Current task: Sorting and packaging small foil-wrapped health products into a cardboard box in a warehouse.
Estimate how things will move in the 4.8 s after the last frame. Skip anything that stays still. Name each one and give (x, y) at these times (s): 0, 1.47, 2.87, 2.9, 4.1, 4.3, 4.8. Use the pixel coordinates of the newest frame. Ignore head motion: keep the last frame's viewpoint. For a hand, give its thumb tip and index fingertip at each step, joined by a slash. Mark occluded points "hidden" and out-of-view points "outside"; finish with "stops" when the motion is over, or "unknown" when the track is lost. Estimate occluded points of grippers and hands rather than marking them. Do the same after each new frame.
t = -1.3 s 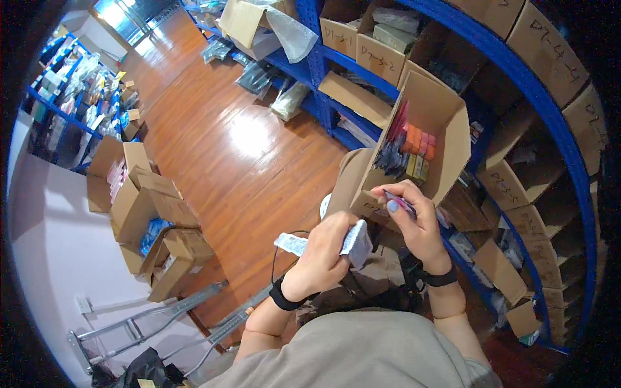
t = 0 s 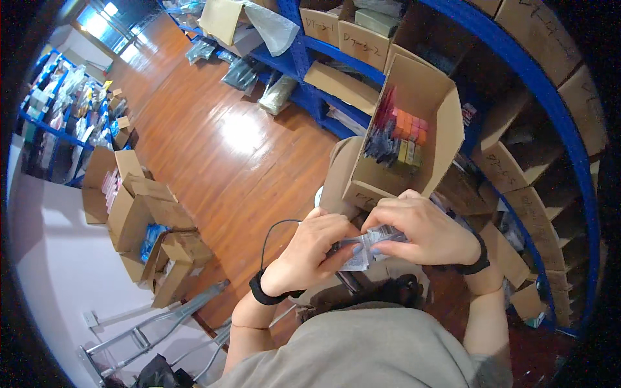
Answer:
strip of silver-blue foil packets: (353, 253) (360, 260) (354, 238) (354, 239) (355, 246) stops
purple and silver foil packet: (386, 236) (396, 240) (407, 209) (407, 210) (385, 227) (387, 227) (392, 232)
left hand: (352, 250)/(355, 239) (358, 259)/(363, 252) (348, 233)/(354, 226) (348, 237)/(353, 230) (358, 238)/(358, 236) (358, 240)/(362, 237) (355, 242)/(361, 238)
right hand: (380, 251)/(374, 230) (385, 254)/(378, 246) (391, 217)/(386, 204) (392, 218)/(387, 205) (367, 250)/(366, 207) (369, 247)/(368, 215) (379, 245)/(379, 232)

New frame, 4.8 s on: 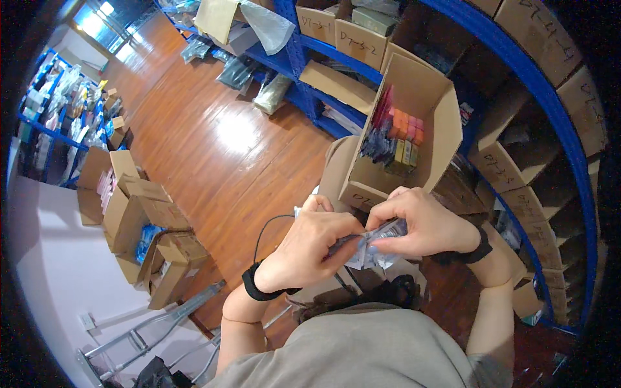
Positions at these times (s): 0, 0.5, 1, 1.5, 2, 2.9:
strip of silver-blue foil packets: (355, 252) (356, 249) (357, 257) (351, 250) (352, 254) (341, 248)
purple and silver foil packet: (390, 233) (397, 232) (397, 243) (395, 237) (390, 245) (392, 222)
left hand: (352, 244)/(359, 240) (356, 238)/(359, 235) (361, 252)/(360, 249) (361, 253)/(358, 247) (357, 260)/(362, 250) (361, 243)/(357, 234)
right hand: (377, 246)/(377, 233) (382, 246)/(382, 237) (386, 255)/(383, 244) (385, 251)/(383, 238) (382, 256)/(380, 242) (375, 227)/(372, 221)

